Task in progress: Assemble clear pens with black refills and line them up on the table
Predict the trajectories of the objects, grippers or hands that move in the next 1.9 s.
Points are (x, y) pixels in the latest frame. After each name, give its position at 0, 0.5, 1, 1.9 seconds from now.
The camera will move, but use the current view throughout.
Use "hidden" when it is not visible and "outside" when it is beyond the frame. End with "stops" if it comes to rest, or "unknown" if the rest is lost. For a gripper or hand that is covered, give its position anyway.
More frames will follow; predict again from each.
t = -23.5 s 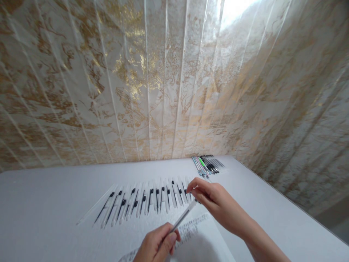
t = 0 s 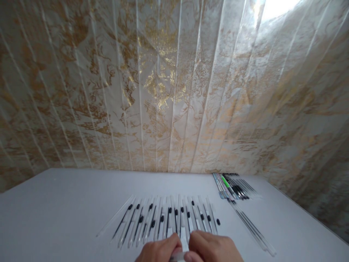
clear pen with black refill: hidden hidden (181, 257) (182, 248)

